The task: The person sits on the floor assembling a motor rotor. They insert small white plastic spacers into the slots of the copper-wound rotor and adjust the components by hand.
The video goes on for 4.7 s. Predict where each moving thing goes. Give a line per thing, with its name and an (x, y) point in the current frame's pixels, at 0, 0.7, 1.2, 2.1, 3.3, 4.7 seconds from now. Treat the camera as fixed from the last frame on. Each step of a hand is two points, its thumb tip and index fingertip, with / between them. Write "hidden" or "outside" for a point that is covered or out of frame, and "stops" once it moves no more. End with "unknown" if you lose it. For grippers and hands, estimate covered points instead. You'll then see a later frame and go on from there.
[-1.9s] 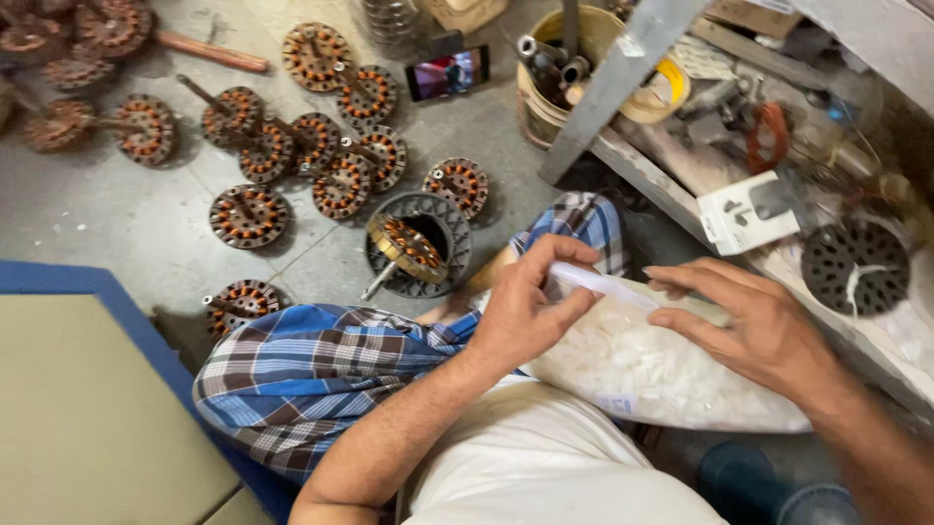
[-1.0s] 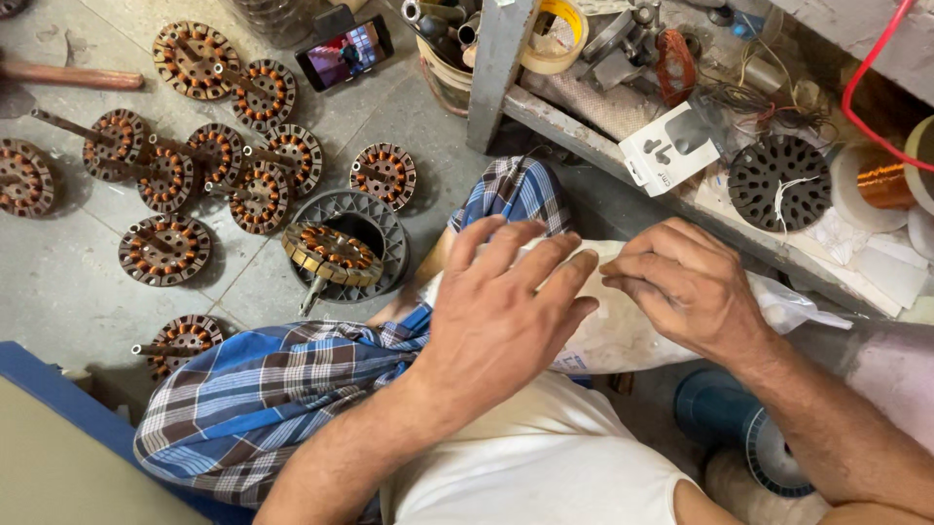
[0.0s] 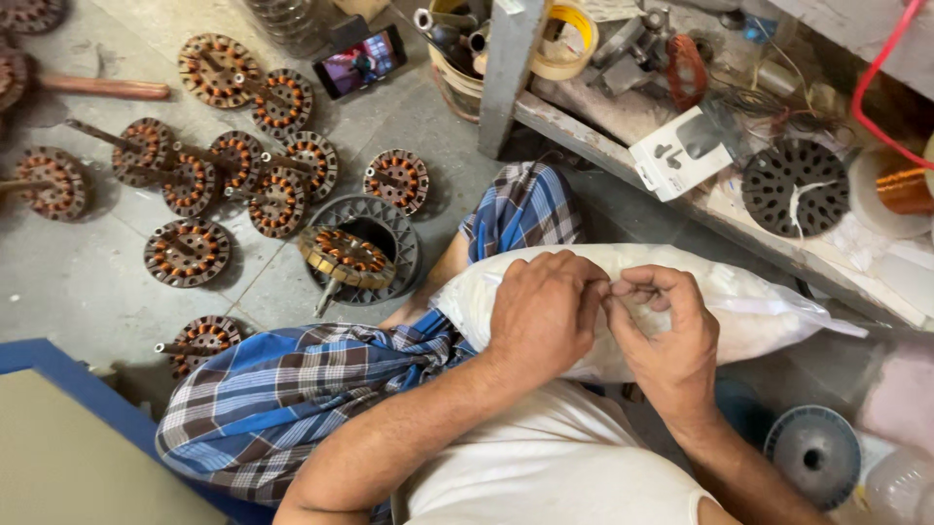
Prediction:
clear plastic bag of white spacers: (628, 314) (636, 315) (655, 306) (621, 312) (616, 323) (621, 331)
right hand: (612, 303)/(634, 275) (603, 298)/(644, 227) (602, 314)/(621, 249) (612, 294)/(645, 233) (613, 286)/(617, 234) (633, 257)/(641, 214)

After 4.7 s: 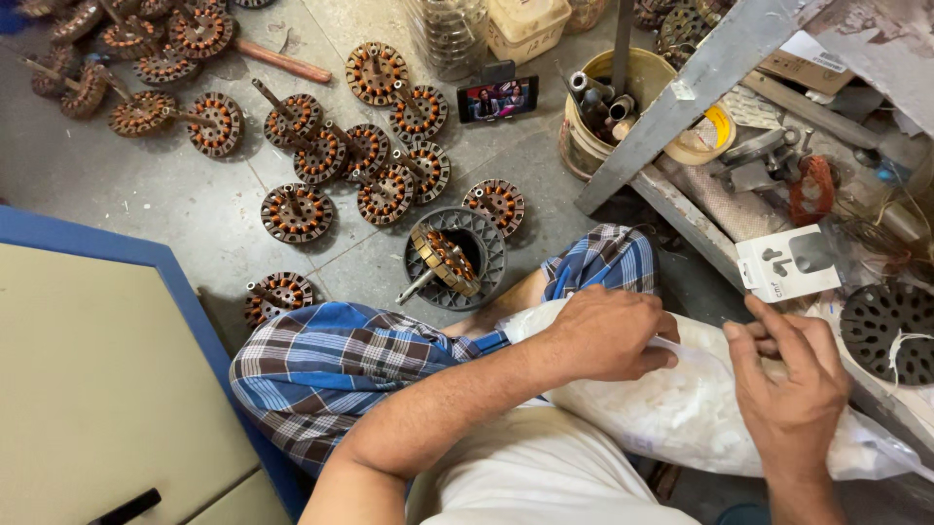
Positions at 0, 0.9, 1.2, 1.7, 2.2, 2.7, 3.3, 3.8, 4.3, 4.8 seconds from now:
clear plastic bag of white spacers: (693, 401) (695, 395) (696, 392) (706, 388) (709, 400) (725, 403) (741, 403) (792, 430) (734, 456) (764, 453)
left hand: (669, 368)/(670, 345) (712, 330)/(712, 298) (711, 337)/(731, 303) (747, 322)/(706, 307) (746, 327)/(740, 308) (762, 338)/(747, 324) (858, 364)/(810, 337) outside (792, 416)/(748, 379) (764, 435)/(762, 404)
right hand: (723, 334)/(744, 296) (727, 359)/(731, 357) (757, 348)/(735, 364) (764, 343)/(757, 347) (744, 349)/(758, 331) (781, 353)/(794, 341) (853, 387)/(872, 381) (846, 399)/(870, 407) (770, 412)/(793, 417) (843, 430)/(857, 442)

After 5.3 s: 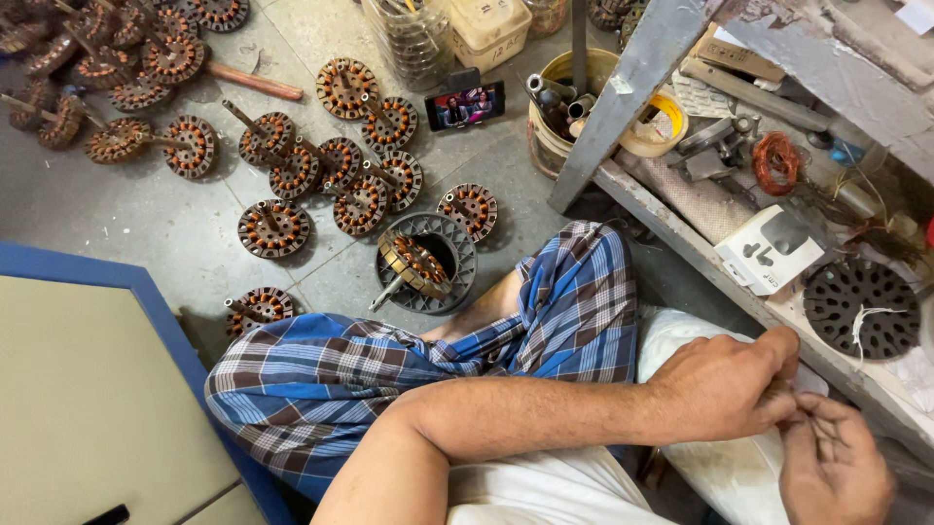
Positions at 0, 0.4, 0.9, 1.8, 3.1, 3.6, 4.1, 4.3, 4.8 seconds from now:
clear plastic bag of white spacers: (725, 445) (723, 392) (724, 414) (754, 417) (634, 341) stops
bunch of small white spacers: hidden hidden hidden hidden (604, 307) (594, 311) (579, 288) stops
small white plastic spacer: hidden hidden hidden hidden hidden hidden (583, 298) (552, 318) (505, 308)
left hand: (789, 404)/(779, 377) (787, 449)/(802, 419) (674, 449)/(681, 436) (597, 325)/(594, 315) (520, 337)/(515, 332) (527, 339)/(521, 335) (544, 339)/(540, 337) (548, 328)/(549, 328) (498, 316)/(492, 316)
right hand: (782, 416)/(791, 408) (763, 404)/(767, 373) (724, 397)/(726, 369) (841, 451)/(840, 426) (611, 313)/(610, 289) (606, 299)/(606, 286) (588, 297)/(588, 290) (566, 314)/(561, 308) (520, 318)/(514, 300)

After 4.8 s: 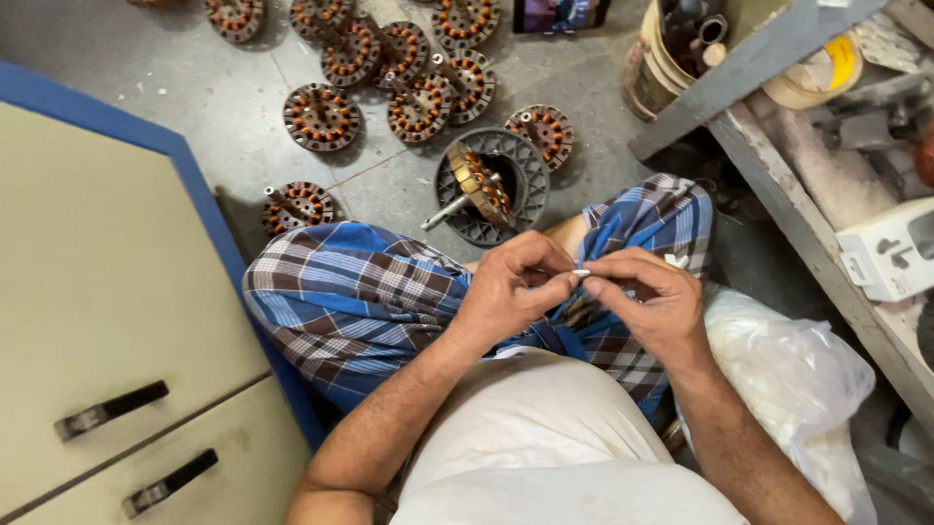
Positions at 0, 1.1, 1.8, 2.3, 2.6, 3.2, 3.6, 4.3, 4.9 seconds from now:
small white plastic spacer: (581, 273) (487, 183) (484, 177) (483, 179) (485, 182) (483, 180) (482, 179) (488, 181) (480, 193)
left hand: (573, 281)/(565, 279) (457, 196)/(442, 125) (471, 196)/(453, 130) (469, 191)/(457, 134) (467, 190)/(458, 134) (469, 188)/(458, 134) (464, 197)/(452, 172) (472, 197)/(469, 184) (470, 199)/(463, 190)
right hand: (592, 286)/(592, 266) (497, 192)/(489, 174) (494, 184)/(490, 170) (494, 188)/(486, 174) (495, 187)/(489, 172) (499, 183)/(492, 168) (496, 179)/(488, 170) (499, 177)/(493, 171) (492, 191)/(491, 181)

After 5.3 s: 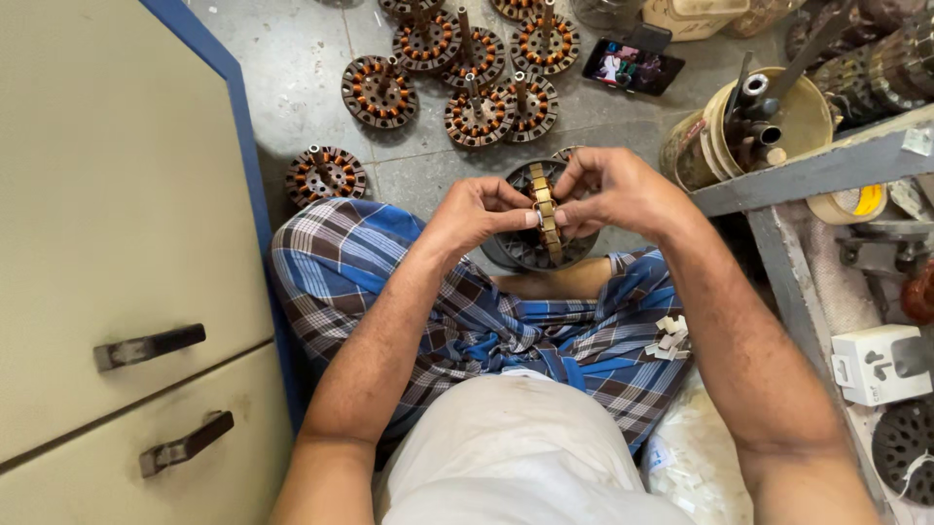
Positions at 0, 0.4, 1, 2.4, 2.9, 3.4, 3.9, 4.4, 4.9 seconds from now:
copper-wound rotor with steel shaft: (546, 214) (549, 211) (561, 216) stops
small white plastic spacer: hidden hidden (689, 335) (624, 317) (615, 317) (602, 241) (574, 223) stops
left hand: (529, 218)/(526, 205) (522, 198)/(521, 144) (575, 274)/(567, 154) (616, 322)/(615, 311) (609, 323)/(606, 315) (544, 231)/(552, 148) (553, 233)/(564, 169) (554, 234)/(562, 171) (550, 226)/(561, 174)
right hand: (560, 215)/(564, 196) (658, 286)/(665, 277) (674, 340)/(687, 320) (628, 325)/(643, 300) (617, 324)/(621, 312) (604, 255)/(613, 234) (578, 233)/(584, 221) (576, 232)/(586, 227) (578, 233)/(586, 229)

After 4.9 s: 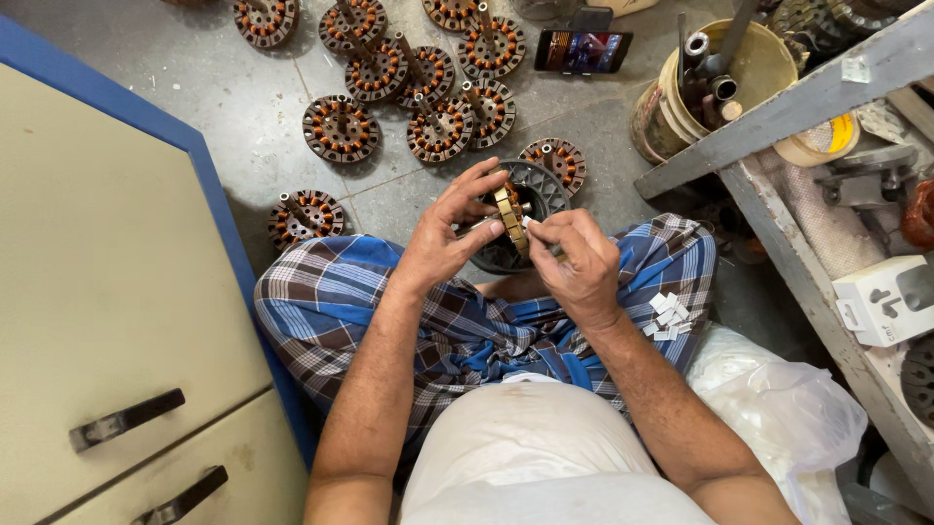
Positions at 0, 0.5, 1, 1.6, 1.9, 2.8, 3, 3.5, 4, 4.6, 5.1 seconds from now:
copper-wound rotor with steel shaft: (512, 217) (512, 218) (513, 217) (511, 220) (509, 218) (506, 214) (505, 215) (503, 217) (498, 219) stops
small white plastic spacer: (527, 222) (528, 222) (527, 219) (520, 220) (519, 220) (517, 219) (516, 220) (513, 219) (505, 224) (496, 231) hidden
left hand: (504, 230)/(503, 179) (510, 241)/(504, 178) (511, 237)/(506, 179) (500, 227)/(501, 182) (501, 226)/(502, 181) (499, 234)/(489, 214) (499, 235)/(489, 217) (498, 237)/(490, 219) (494, 232)/(487, 219) (484, 233)/(487, 219) (492, 231)/(480, 223)
right hand: (531, 232)/(536, 227) (530, 232)/(537, 226) (530, 231)/(534, 223) (530, 237)/(528, 220) (531, 230)/(527, 215) (532, 219)/(523, 209) (533, 218)/(524, 212) (524, 227)/(518, 217) stops

